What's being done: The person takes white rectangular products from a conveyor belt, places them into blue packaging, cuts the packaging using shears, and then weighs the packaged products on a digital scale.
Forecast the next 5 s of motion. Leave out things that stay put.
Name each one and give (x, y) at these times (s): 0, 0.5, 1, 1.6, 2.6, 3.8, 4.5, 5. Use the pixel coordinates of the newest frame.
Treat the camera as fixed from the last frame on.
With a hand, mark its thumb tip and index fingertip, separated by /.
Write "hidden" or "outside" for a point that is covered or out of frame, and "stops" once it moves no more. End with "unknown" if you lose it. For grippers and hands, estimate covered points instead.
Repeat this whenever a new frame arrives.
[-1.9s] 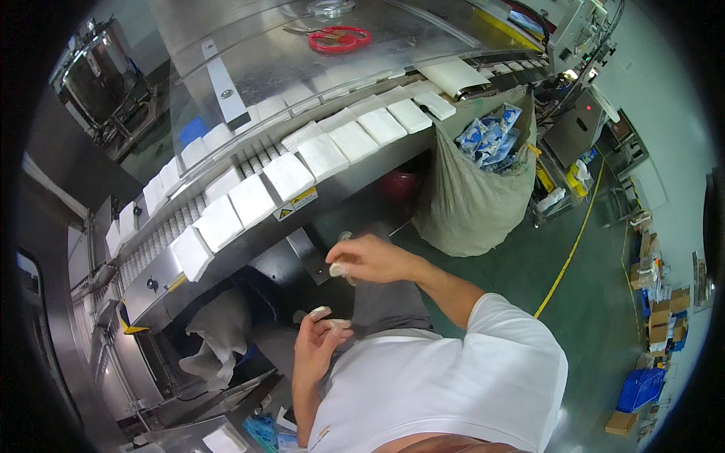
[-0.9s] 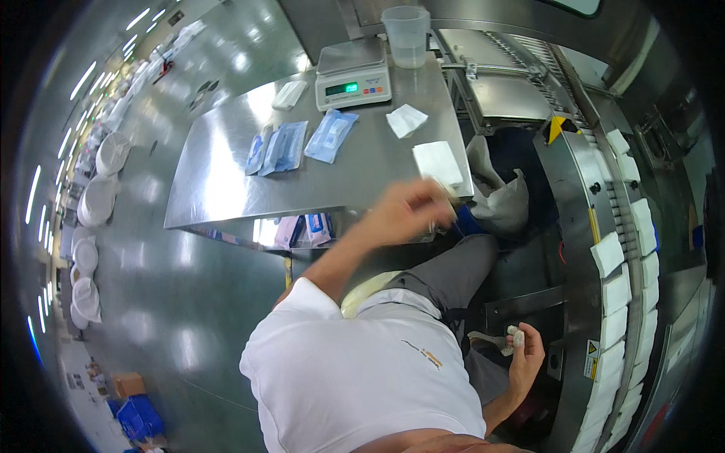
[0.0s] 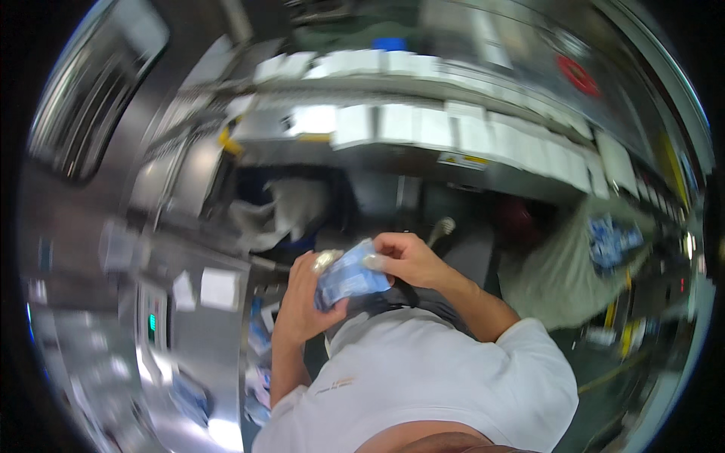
red-handled scissors: (575, 75) (575, 75) (575, 75) (563, 71) (488, 284) (546, 66) (560, 77) (560, 77)
blue wipes packet: (351, 275) (425, 261) (399, 229) (396, 239) (412, 199) (433, 242) (453, 258) (418, 216)
left hand: (344, 300)/(336, 258) (392, 278)/(377, 229) (412, 257)/(404, 233) (414, 271)/(397, 239) (432, 233)/(417, 202) (435, 272)/(431, 248) (453, 272)/(455, 243) (390, 159)/(399, 164)
right hand: (368, 260)/(370, 264) (434, 260)/(437, 261) (423, 255)/(432, 252) (567, 73)/(576, 66) (479, 298)/(481, 275) (552, 71)/(556, 59) (477, 265)/(480, 257) (469, 288)/(473, 279)

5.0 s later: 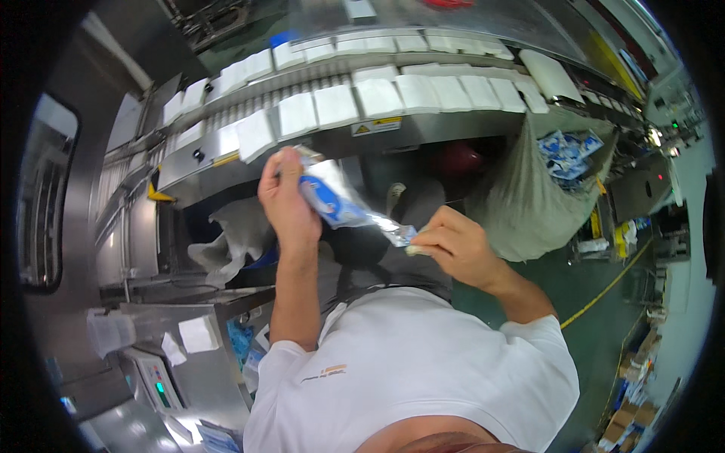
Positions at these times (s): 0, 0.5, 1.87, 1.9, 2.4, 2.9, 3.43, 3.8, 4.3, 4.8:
blue wipes packet: (334, 197) (403, 210) (437, 240) (437, 238) (587, 152) hidden hidden hidden hidden hidden
white folded wipe stack: hidden hidden (454, 187) (454, 187) (409, 206) (431, 187) (423, 213) (409, 191) (413, 194) (415, 198)
left hand: (287, 152)/(300, 153) (396, 178)/(393, 176) (450, 194)/(448, 181) (450, 192)/(448, 179) (406, 213)/(403, 194) (423, 204)/(417, 177) (414, 224)/(410, 190) (398, 187)/(394, 169) (400, 193)/(394, 173) (364, 184)/(383, 166)
right hand: (419, 251)/(419, 240) (423, 210)/(422, 193) (439, 250)/(443, 220) (428, 258)/(434, 231) (584, 158)/(592, 163) (445, 212)/(445, 171) (436, 212)/(430, 191) (424, 204)/(419, 178) (423, 201)/(420, 188) (425, 216)/(432, 207)

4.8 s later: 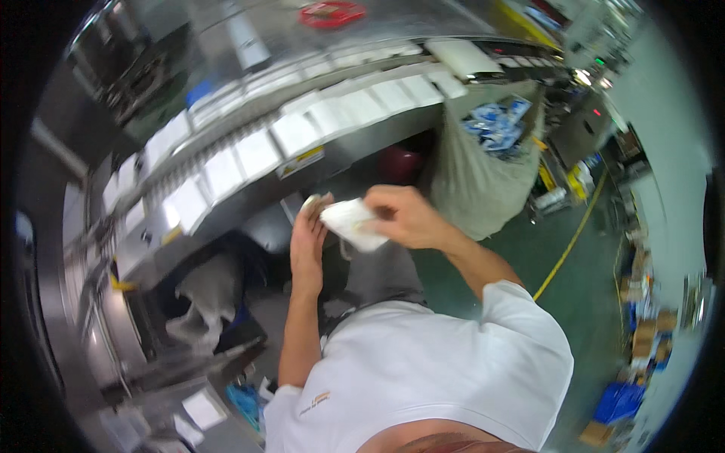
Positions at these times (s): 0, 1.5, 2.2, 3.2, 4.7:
white folded wipe stack: (355, 223) (372, 234) (368, 236) (368, 197) (319, 274)
left hand: (302, 226)/(317, 200) (348, 244)/(353, 223) (353, 267)/(337, 230) (279, 201)/(345, 183) (305, 290)/(299, 280)
right hand: (369, 236)/(373, 226) (389, 212)/(376, 200) (382, 218)/(370, 214) (378, 185)/(370, 173) (339, 268)/(324, 263)

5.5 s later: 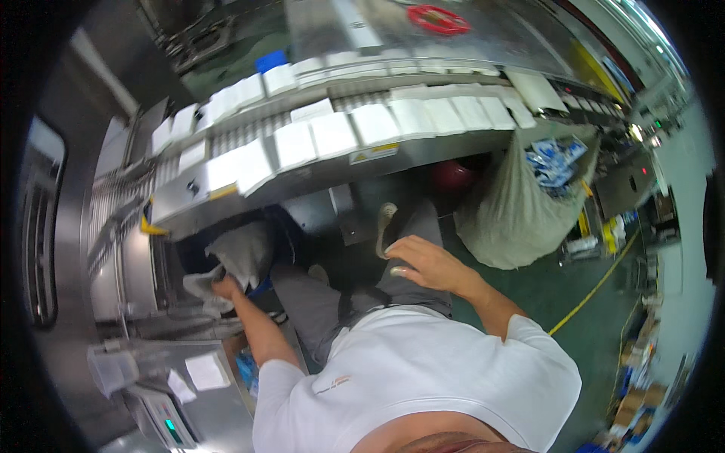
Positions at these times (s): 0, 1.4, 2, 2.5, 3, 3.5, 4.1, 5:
red-handled scissors: (436, 20) (436, 20) (436, 20) (436, 20) (436, 20) (436, 20) (426, 25) (448, 242)
blue dolphin wipes packet: hidden hidden hidden (306, 324) (366, 269) (349, 237) (324, 257) hidden
left hand: (222, 274)/(216, 277) outside (199, 392)/(190, 398) (286, 326)/(283, 316) (353, 269)/(352, 256) (372, 261)/(357, 236) (351, 278)/(325, 250) unknown
right hand: (399, 274)/(393, 257) (335, 316)/(328, 309) (334, 314)/(331, 306) (316, 301)/(308, 289) (387, 243)/(384, 245) (385, 246)/(389, 240) (426, 17)/(439, 9) (449, 263)/(443, 239)

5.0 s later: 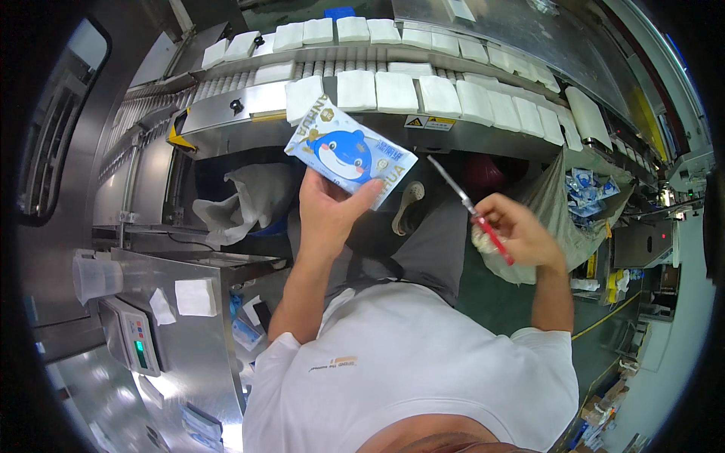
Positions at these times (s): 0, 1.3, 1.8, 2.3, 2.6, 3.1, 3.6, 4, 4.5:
red-handled scissors: (481, 223) (608, 159) (509, 14) (527, 22) stops
blue dolphin wipes packet: hidden (342, 173) (371, 201) (408, 208) (410, 225) (358, 173) (417, 196) (408, 202) (420, 240)
white folded wipe stack: hidden hidden hidden hidden hidden (365, 160) (399, 164) (425, 168) (456, 173)
right hand: (479, 244)/(477, 219) (597, 150)/(604, 134) (507, 8)/outside (443, 230)/(441, 223) (441, 220)/(437, 210) (442, 249)/(439, 243) (428, 212)/(441, 172) (432, 210)/(435, 195) (492, 188)/(489, 177)

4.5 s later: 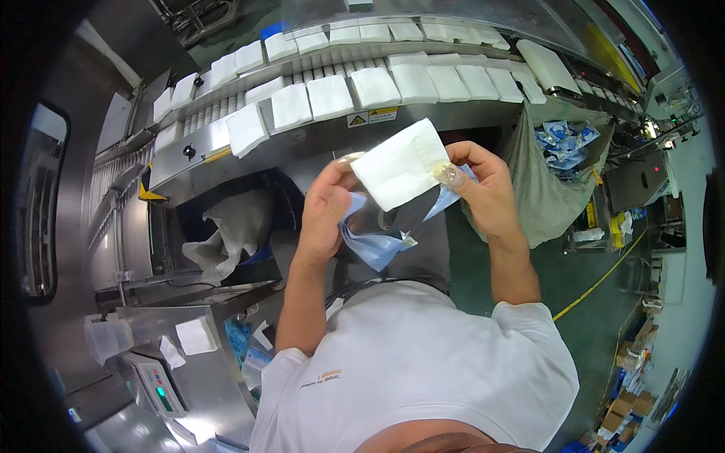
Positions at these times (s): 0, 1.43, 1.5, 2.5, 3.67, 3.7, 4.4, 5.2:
blue dolphin wipes packet: (376, 241) (410, 256) (411, 260) (448, 213) hidden hidden hidden hidden
white folded wipe stack: (401, 164) (436, 203) (439, 204) (430, 154) (418, 201) (417, 202) (399, 213) (393, 193)
left hand: (355, 191)/(366, 163) (409, 234)/(398, 189) (413, 246)/(401, 191) (409, 168)/(406, 162) (405, 198)/(405, 193) (404, 198)/(404, 193) (376, 214)/(381, 203) (382, 203)/(371, 185)
right hand: (442, 170)/(438, 159) (459, 218)/(439, 189) (464, 219)/(442, 189) (467, 231)/(460, 225) (405, 241)/(404, 166) (403, 245)/(402, 167) (397, 257)/(403, 181) (408, 201)/(410, 176)

